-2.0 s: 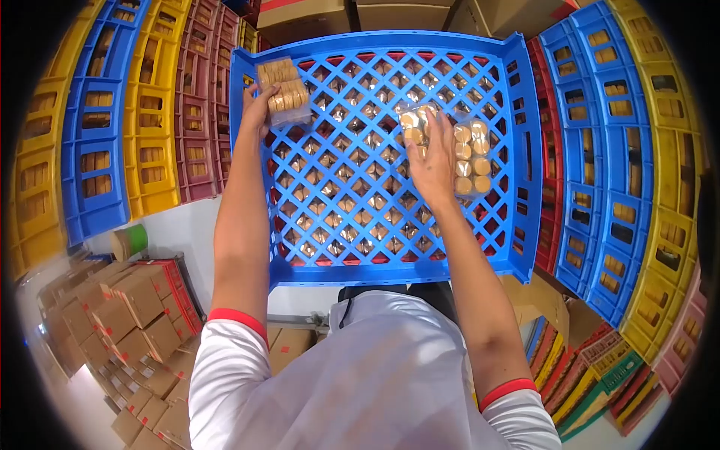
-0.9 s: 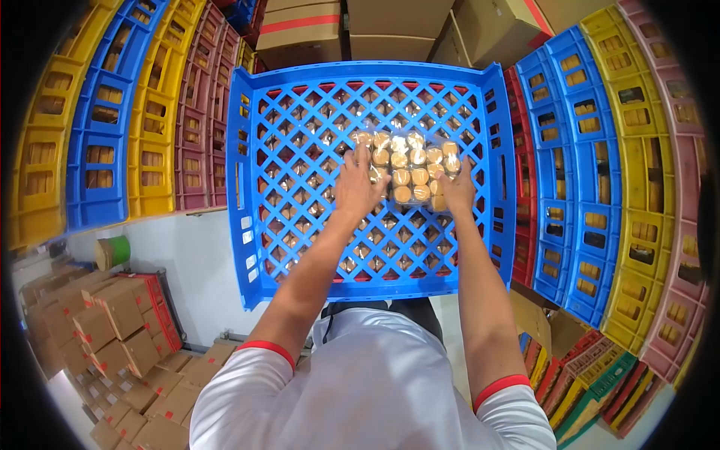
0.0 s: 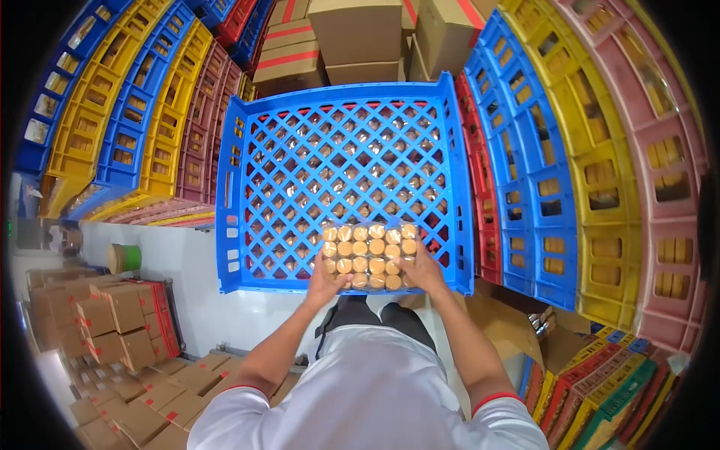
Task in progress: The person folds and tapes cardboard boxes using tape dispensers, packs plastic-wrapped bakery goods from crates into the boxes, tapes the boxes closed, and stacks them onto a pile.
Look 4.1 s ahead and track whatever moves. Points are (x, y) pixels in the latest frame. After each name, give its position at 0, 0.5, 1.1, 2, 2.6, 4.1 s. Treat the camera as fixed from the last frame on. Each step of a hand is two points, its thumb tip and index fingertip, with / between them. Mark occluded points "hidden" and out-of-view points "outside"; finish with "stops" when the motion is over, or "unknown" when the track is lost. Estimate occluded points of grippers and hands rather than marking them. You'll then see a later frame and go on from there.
plastic-wrapped packs of round biscuits: (370, 254) (393, 276) (549, 411) (592, 359) (576, 346) (592, 348)
cardboard box of biscuits: (518, 328) (518, 328) (518, 328) (518, 328) (518, 328) (553, 338)
left hand: (352, 274)/(322, 244) (365, 293)/(335, 257) (501, 403)/(540, 388) (607, 327)/(601, 321) (563, 322)/(568, 299) (548, 346)/(560, 319)
right hand: (396, 258)/(417, 237) (422, 276)/(447, 253) (543, 401)/(552, 390) (586, 345)/(577, 341) (572, 341)/(573, 340) (570, 339)/(569, 332)

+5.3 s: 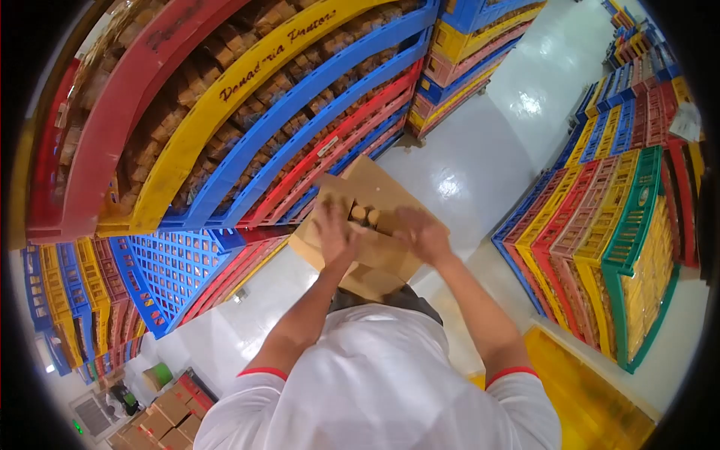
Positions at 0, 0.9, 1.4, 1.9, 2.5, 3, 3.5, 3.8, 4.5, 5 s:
cardboard box of biscuits: (362, 238) (348, 239) (343, 238) (352, 242) (341, 241) (339, 242) (347, 240) (349, 238) (343, 242) (329, 238)
tape dispenser with red tape: hidden hidden hidden hidden hidden hidden (277, 78) (416, 208) (359, 244) (373, 252)
left hand: (360, 232)/(348, 210) (332, 212)/(317, 193) (365, 251)/(354, 223) (349, 227)/(317, 196) (337, 223)/(309, 197) (339, 220)/(310, 192) (337, 218)/(316, 190) (338, 215)/(317, 188) (339, 219)/(316, 191) (354, 235)/(361, 243)
right hand: (398, 233)/(401, 209) (362, 262)/(363, 232) (361, 194)/(368, 179) (418, 207)/(430, 192) unknown

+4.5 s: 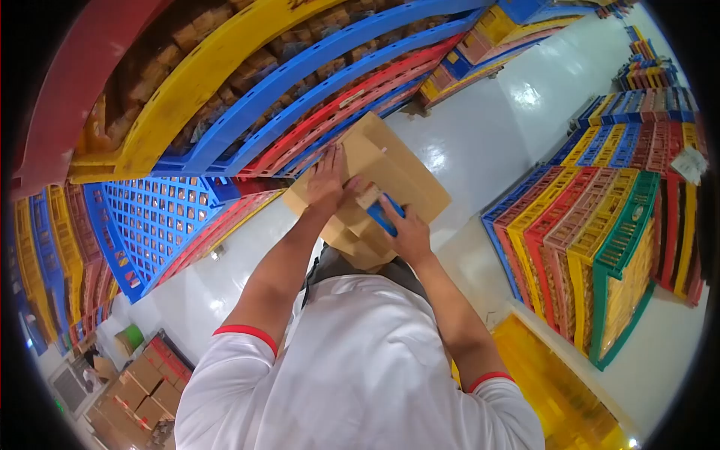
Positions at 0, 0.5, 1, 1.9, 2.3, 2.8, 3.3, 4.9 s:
cardboard box of biscuits: (358, 202) (345, 197) (344, 205) (362, 202) (374, 200) (381, 208) (374, 200) (345, 210)
tape dispenser with red tape: (379, 207) (393, 217) (342, 165) (423, 244) (431, 250) (442, 231) (448, 200) hidden
left hand: (357, 178)/(337, 144) (375, 197)/(379, 206) (330, 148)/(321, 149) (377, 201)/(373, 163) (405, 239)/(421, 219) (402, 250)/(420, 224) (389, 230)/(392, 197) (347, 159)/(346, 164)
right hand: (386, 232)/(386, 196) (396, 239)/(398, 207) (354, 193)/(346, 158) (430, 266)/(427, 235) (435, 268)/(435, 241) (451, 231)/(445, 231) (455, 198)/(450, 194) (483, 177)/(482, 164)

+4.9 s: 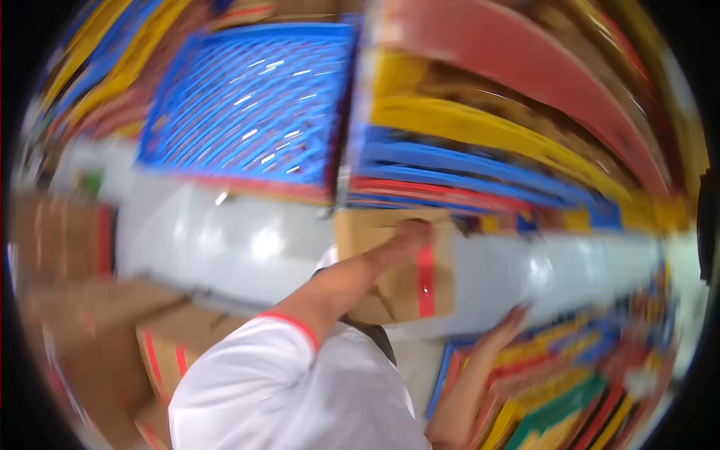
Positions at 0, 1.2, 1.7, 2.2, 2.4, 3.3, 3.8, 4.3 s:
cardboard box of biscuits: (396, 268) (219, 349) (212, 408) (216, 401) (210, 415) (219, 431) (217, 442) (213, 439)
left hand: (428, 235)/(421, 237) outside outside outside outside outside stops
right hand: (520, 311)/(520, 303) (208, 415)/(203, 395) (183, 442)/(180, 428) (183, 407)/(191, 406) (176, 421)/(183, 420) (225, 432)/(211, 427) (221, 431)/(207, 425) (217, 429)/(203, 423)

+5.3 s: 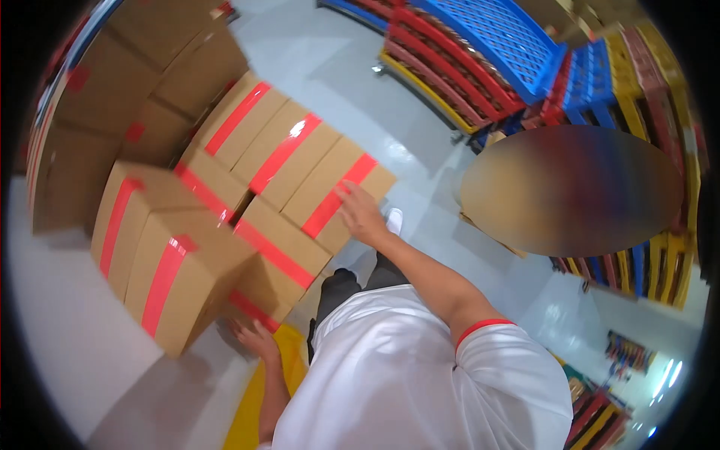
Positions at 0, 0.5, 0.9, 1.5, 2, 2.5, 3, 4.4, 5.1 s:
empty foldable cardboard box: (507, 191) (507, 191) (518, 197) (512, 194) (522, 202) (540, 193) (549, 181) (569, 190) (567, 189)
left hand: (255, 319)/(236, 316) (424, 219)/(422, 204) (492, 186)/(479, 179) (492, 182)/(477, 182) (503, 176)/(495, 169) (580, 138)/(568, 132) (583, 189)/(582, 169) (584, 190)/(601, 180) (589, 163)/(600, 157)
right hand: (342, 215)/(339, 190) (481, 227)/(483, 226) (529, 237)/(530, 239) (538, 228)/(539, 236) (550, 235)/(551, 239) (550, 255)/(544, 252) (570, 200)/(567, 199) (601, 211)/(604, 209) (576, 182)/(571, 188)

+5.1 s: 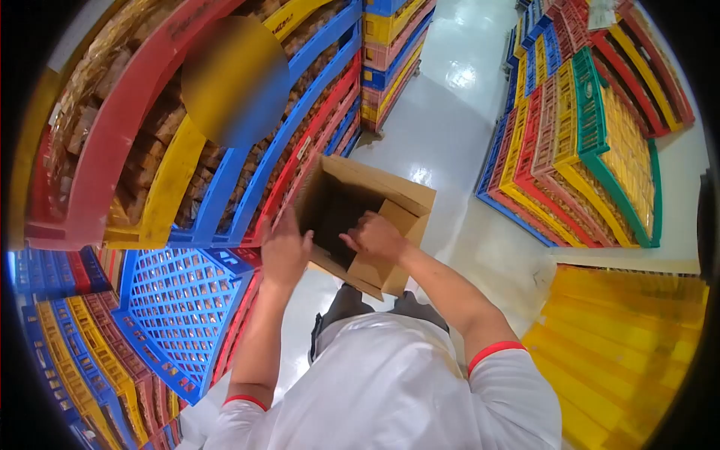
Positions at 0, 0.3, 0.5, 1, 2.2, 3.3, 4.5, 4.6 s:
empty foldable cardboard box: (354, 225) (357, 229) (360, 226) (355, 231) (345, 239) (327, 248) (323, 245) (321, 243)
left hand: (310, 235)/(287, 205) (344, 256)/(336, 234) (344, 243)/(332, 207) (326, 206)/(294, 188) (356, 233)/(337, 204) (323, 209)/(297, 193) (335, 220)/(361, 224) (341, 219)/(361, 224)
right hand: (347, 240)/(357, 240) (348, 242)/(332, 219) (349, 234)/(336, 213) (373, 261)/(377, 229) (381, 227)/(389, 192) unknown

